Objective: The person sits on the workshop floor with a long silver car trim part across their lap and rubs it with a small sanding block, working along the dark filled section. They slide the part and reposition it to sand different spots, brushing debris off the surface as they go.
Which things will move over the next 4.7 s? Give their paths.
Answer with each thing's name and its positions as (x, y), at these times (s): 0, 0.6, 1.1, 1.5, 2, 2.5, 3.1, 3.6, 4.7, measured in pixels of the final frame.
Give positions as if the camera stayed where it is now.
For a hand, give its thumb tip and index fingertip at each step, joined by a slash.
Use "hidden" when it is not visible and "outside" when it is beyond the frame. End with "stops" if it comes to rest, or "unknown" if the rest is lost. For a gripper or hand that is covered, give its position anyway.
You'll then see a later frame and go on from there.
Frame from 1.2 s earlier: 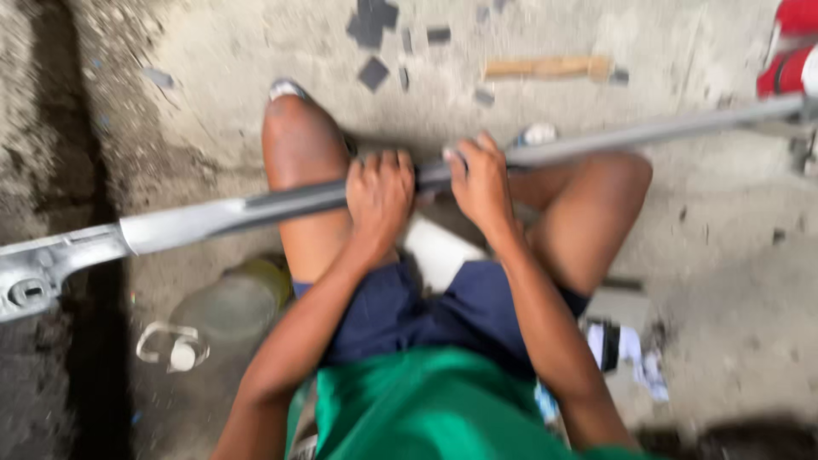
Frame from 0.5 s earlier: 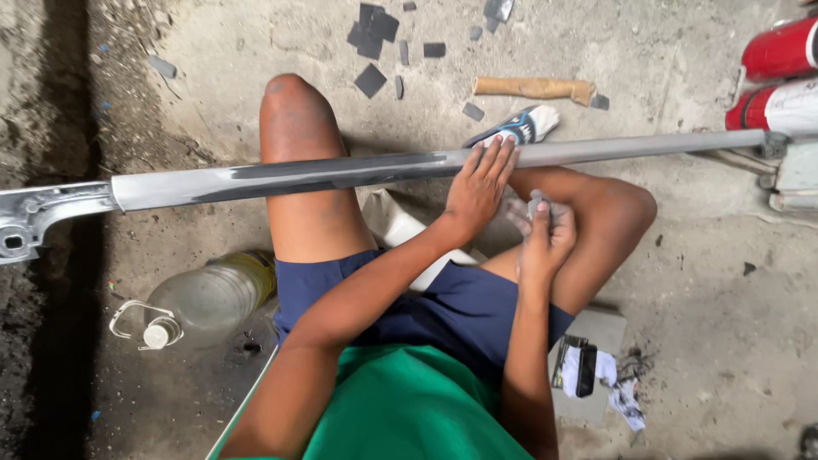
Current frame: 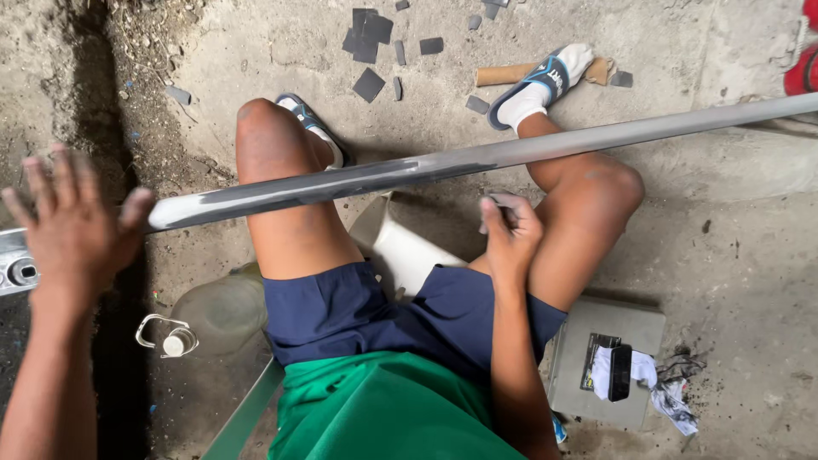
long silver car trim part: (409, 169) (405, 177) (406, 201) (409, 210) (420, 212) (414, 210) (419, 213) (417, 213) (413, 208)
small gray sanding block: (491, 215) (455, 169) (447, 182) (448, 183) (457, 189) (457, 189) (449, 181) (446, 185) (448, 193)
left hand: (155, 192)/(78, 147) (166, 199)/(157, 223) (166, 233)/(164, 253) (167, 251)/(164, 272) (166, 260)/(162, 277) (169, 254)/(164, 273) (156, 265)/(163, 280) (154, 254)/(158, 279) (161, 248)/(162, 267)
right hand: (485, 199)/(488, 197) (443, 167)/(445, 156) (437, 177)/(442, 178) (447, 189)/(452, 193) (453, 188)/(461, 192) (444, 186)/(452, 190) (445, 182)/(453, 186) (442, 182)/(449, 184) (440, 190)/(448, 192)

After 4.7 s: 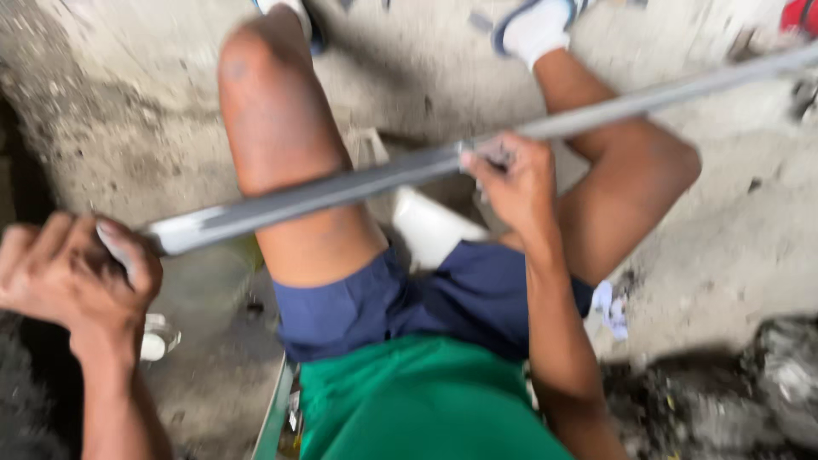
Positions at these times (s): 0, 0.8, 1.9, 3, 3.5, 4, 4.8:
long silver car trim part: (424, 165) (422, 163) (430, 129) (424, 137) (419, 143) (419, 140) (415, 138)
small gray sanding block: (472, 151) (472, 149) (586, 82) (462, 133) (446, 141) (481, 138) (434, 147)
left hand: (106, 237)/(112, 259) (113, 250)/(120, 257) (436, 135)/(423, 89) (401, 163)/(391, 128) (406, 168)/(396, 128) (407, 160)/(399, 129) (406, 155)/(404, 118)
right hand: (463, 147)/(471, 149) (460, 141)/(470, 149) (581, 73)/(584, 74) (449, 145)/(458, 128) (447, 163)/(446, 159) (456, 156)/(455, 153) (451, 167)/(448, 153)

